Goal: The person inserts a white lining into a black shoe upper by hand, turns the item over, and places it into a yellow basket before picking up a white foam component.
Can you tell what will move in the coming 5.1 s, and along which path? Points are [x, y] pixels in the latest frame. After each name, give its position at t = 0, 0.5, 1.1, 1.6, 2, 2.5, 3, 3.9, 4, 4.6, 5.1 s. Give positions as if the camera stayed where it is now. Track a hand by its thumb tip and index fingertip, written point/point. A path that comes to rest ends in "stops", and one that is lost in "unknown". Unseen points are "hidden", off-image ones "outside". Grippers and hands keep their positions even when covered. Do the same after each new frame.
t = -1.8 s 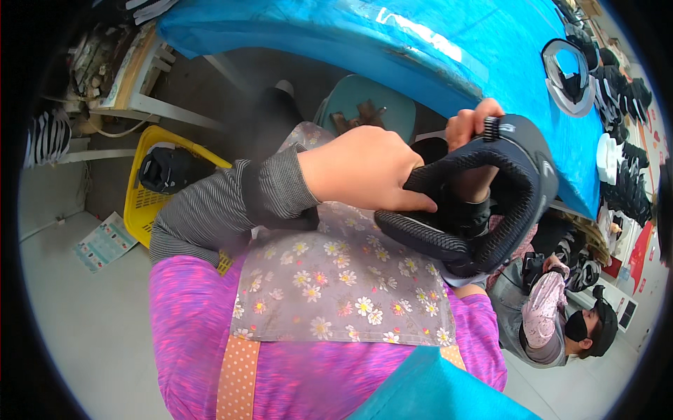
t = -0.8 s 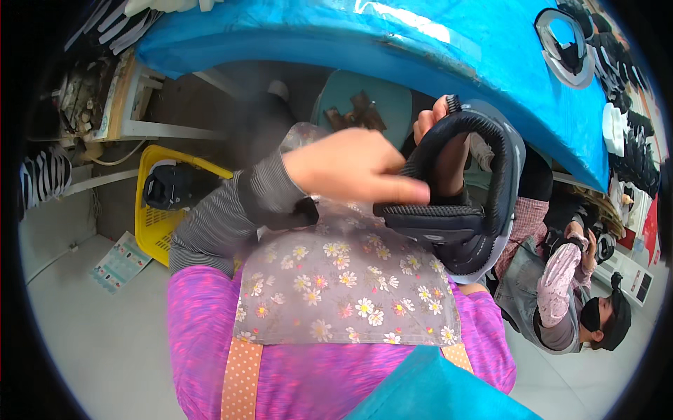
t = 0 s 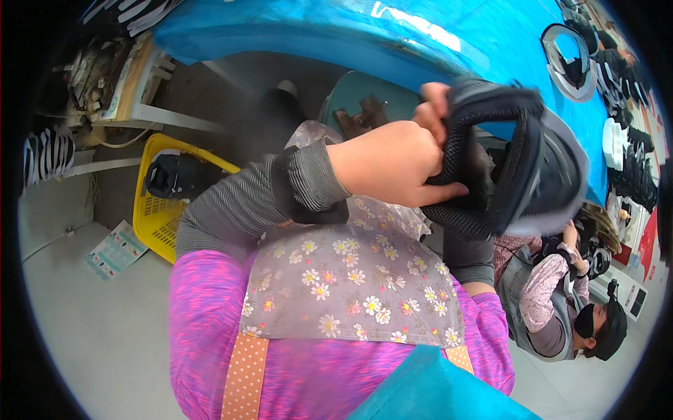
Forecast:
black padded shoe upper: [505, 160] [498, 179] [500, 177] [482, 140] [463, 70] [445, 79] [316, 99] [244, 246] [256, 245] [254, 239] [259, 241]
left hand: [451, 195]/[418, 174] [424, 157]/[407, 152] [446, 155]/[430, 143] [437, 191]/[445, 80] [430, 106]/[406, 48] [403, 110]/[388, 64] [295, 174]/[262, 125] [261, 255]/[255, 264] [267, 254]/[263, 263] [273, 237]/[271, 245] [275, 244]/[271, 250]
right hand: [458, 126]/[437, 107] [469, 119]/[457, 95] [456, 122]/[442, 96] [413, 125]/[407, 99] [398, 122]/[395, 85] [449, 114]/[437, 81] [349, 114]/[344, 104] [317, 166]/[312, 157] [321, 169]/[317, 161] [325, 175]/[322, 167] [323, 179]/[320, 170]

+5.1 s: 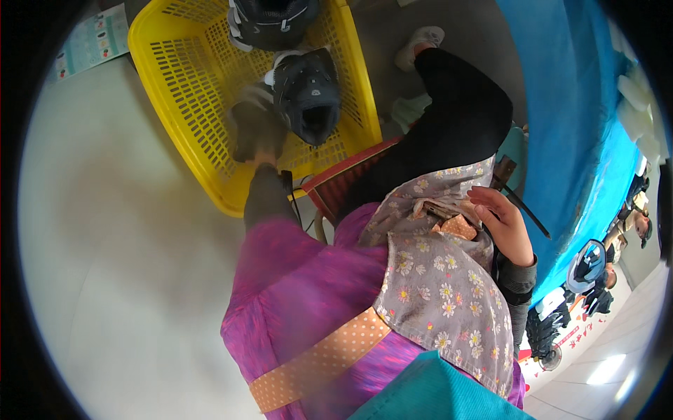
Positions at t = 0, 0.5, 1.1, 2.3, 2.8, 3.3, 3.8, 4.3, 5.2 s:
black shoe upper with gray lining: [587, 266] [587, 266] [587, 266] [587, 266] [587, 266] [587, 250] [613, 224] [597, 180] [585, 182]
left hand: [273, 144]/[261, 144] [274, 140]/[266, 141] [271, 135]/[259, 139] [592, 158]/[597, 162] [593, 142]/[601, 128] [595, 145]/[602, 131] [591, 150]/[608, 136] [596, 165]/[614, 138] unknown
right hand: [478, 208]/[473, 190] [473, 205]/[469, 189] [477, 213]/[475, 196] [560, 242]/[560, 236] [575, 272]/[569, 286] [572, 264]/[569, 261] [588, 261]/[597, 257] [571, 235]/[582, 226] [575, 226]/[583, 225]

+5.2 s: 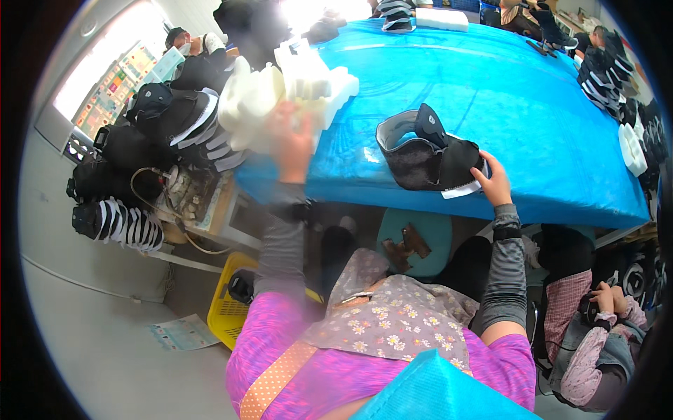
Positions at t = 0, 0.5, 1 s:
left hand: [308, 118]/[298, 108] [265, 109]/[251, 102] [218, 103]/[224, 112]

